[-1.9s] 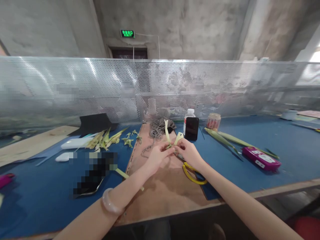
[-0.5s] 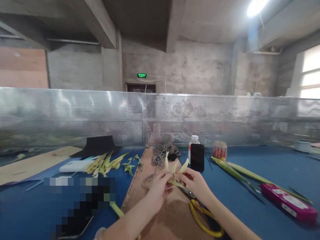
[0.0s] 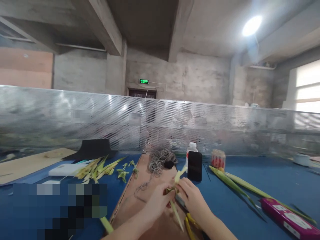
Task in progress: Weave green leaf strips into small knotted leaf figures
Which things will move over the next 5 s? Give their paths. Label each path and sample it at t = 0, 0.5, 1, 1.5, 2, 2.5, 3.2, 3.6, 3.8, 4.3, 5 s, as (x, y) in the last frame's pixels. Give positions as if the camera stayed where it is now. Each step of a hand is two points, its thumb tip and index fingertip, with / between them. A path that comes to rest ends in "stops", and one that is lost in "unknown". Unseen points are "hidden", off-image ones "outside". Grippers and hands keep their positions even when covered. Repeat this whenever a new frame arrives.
knotted green leaf strips: (173, 189) (173, 192) (173, 194) (175, 193) (168, 188) (166, 188) (168, 190) stops
left hand: (179, 190)/(178, 194) (176, 199)/(181, 197) (180, 199)/(185, 193) (178, 190)/(181, 196) (175, 186)/(172, 184) (173, 191)/(170, 181) (172, 194)/(171, 184) (171, 196)/(171, 186) (172, 194)/(171, 185) (168, 199)/(172, 185) (171, 200)/(170, 188)
right hand: (179, 185)/(174, 187) (174, 187)/(170, 180) (173, 187)/(171, 177) (180, 181)/(174, 172) (176, 184)/(174, 189) (173, 188)/(172, 195) (176, 189)/(179, 193) (175, 190)/(178, 195) (175, 188)/(178, 194) (177, 190)/(179, 196) (175, 189)/(175, 196)

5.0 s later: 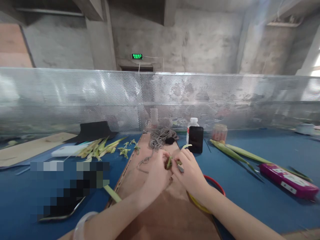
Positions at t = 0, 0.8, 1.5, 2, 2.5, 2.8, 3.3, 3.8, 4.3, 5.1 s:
knotted green leaf strips: (170, 163) (168, 160) (167, 158) (168, 159) (169, 158) (171, 160) (169, 159) (164, 155) (164, 154) (158, 153)
left hand: (171, 170)/(171, 160) (174, 165)/(171, 154) (174, 161)/(167, 152) (174, 162)/(168, 149) (175, 166)/(170, 144) (170, 153)/(175, 154) (167, 150)/(170, 154) (161, 146)/(163, 151) (160, 147)/(161, 150) (150, 139)/(150, 141)
right hand: (176, 160)/(176, 166) (174, 159)/(173, 162) (175, 158)/(172, 161) (175, 158)/(173, 160) (177, 160)/(170, 150) (178, 158)/(171, 149) (181, 154)/(174, 150) (180, 159)/(172, 148) (179, 161)/(167, 155) (176, 166)/(167, 145)

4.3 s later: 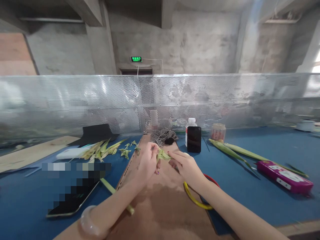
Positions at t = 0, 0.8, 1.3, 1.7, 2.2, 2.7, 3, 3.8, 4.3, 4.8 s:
knotted green leaf strips: (162, 154) (155, 152) (151, 151) (157, 158) (164, 158) (167, 160) (165, 158) (167, 159) (171, 161) (169, 162)
left hand: (157, 147)/(159, 150) (148, 139)/(148, 141) (142, 136)/(143, 139) (151, 141)/(152, 145) (160, 153)/(157, 143) (165, 161)/(164, 160) (167, 161)/(164, 159) (170, 163)/(168, 158) (172, 165)/(170, 160) (165, 160)/(164, 167)
right hand: (176, 159)/(165, 154) (173, 164)/(164, 145) (173, 164)/(165, 143) (173, 155)/(167, 153) (172, 161)/(169, 164) (174, 162)/(169, 164) (171, 160)/(168, 163) (171, 161)/(170, 165) (175, 162)/(166, 154) (177, 165)/(166, 152)

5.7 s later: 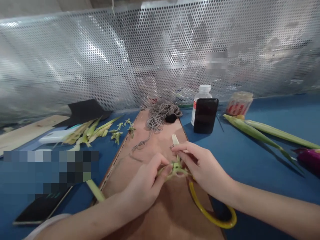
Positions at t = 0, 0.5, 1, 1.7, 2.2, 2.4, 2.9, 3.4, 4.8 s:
knotted green leaf strips: (177, 168) (177, 167) (185, 171) (182, 167) (174, 161) (174, 161) (173, 166) (168, 159) (169, 160)
left hand: (169, 167)/(169, 172) (168, 171)/(167, 174) (171, 175)/(179, 170) (170, 168)/(177, 166) (169, 161)/(173, 167) (167, 162)/(171, 167) (162, 160)/(167, 169) (166, 163)/(167, 163) (162, 157)/(163, 166)
right hand: (181, 153)/(173, 152) (183, 149)/(173, 146) (186, 153)/(174, 151) (184, 149)/(176, 139) (186, 163)/(178, 161) (186, 165)/(180, 167) (182, 171)/(172, 167) (183, 165)/(175, 165) (184, 159)/(174, 136)

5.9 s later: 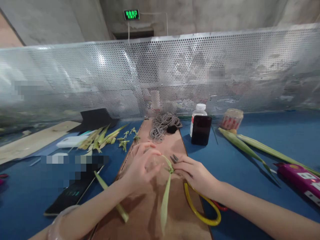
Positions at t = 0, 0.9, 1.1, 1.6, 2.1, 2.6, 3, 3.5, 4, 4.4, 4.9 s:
knotted green leaf strips: (170, 171) (166, 176) (165, 176) (163, 176) (169, 174) (167, 178) (169, 185) (169, 186) (165, 169) (166, 173) (168, 179)
left hand: (160, 163)/(161, 156) (170, 163)/(170, 161) (165, 162)/(165, 161) (161, 165)/(162, 152) (171, 175)/(171, 178) (171, 179)/(172, 174) (173, 183)/(172, 181) (171, 190)/(171, 189) (164, 170)/(165, 170) (160, 174)/(168, 175) (167, 189)/(171, 180)
right hand: (177, 169)/(171, 169) (175, 183)/(170, 182) (175, 187)/(176, 192) (174, 183)/(174, 187) (175, 180)/(176, 185) (174, 178)/(163, 169) (176, 180)/(171, 178) (176, 179)/(172, 182) (178, 172)/(171, 172) (176, 180)/(170, 178) (175, 183)/(173, 184)

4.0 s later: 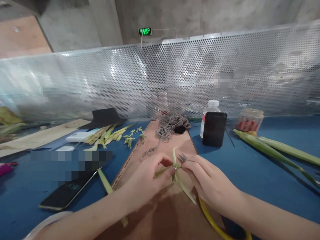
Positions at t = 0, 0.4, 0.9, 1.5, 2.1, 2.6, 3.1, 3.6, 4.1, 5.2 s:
knotted green leaf strips: (175, 167) (176, 172) (178, 179) (176, 177) (181, 175) (181, 181) (183, 181) (183, 181) (185, 175) (185, 176)
left hand: (174, 166)/(174, 168) (169, 171)/(179, 174) (177, 190)/(183, 181) (175, 185)/(175, 176) (172, 186)/(179, 184) (165, 188)/(179, 194) (165, 190)/(177, 200) (167, 189)/(182, 201) (170, 172)/(175, 177) (182, 190)/(174, 184)
right hand: (191, 171)/(182, 171) (188, 181)/(180, 179) (187, 185)/(184, 186) (187, 182)/(182, 180) (188, 173)/(180, 175) (183, 170)/(187, 182) (185, 171)/(194, 183) (187, 173)/(195, 184) (188, 167)/(186, 174) (190, 170)/(188, 176)

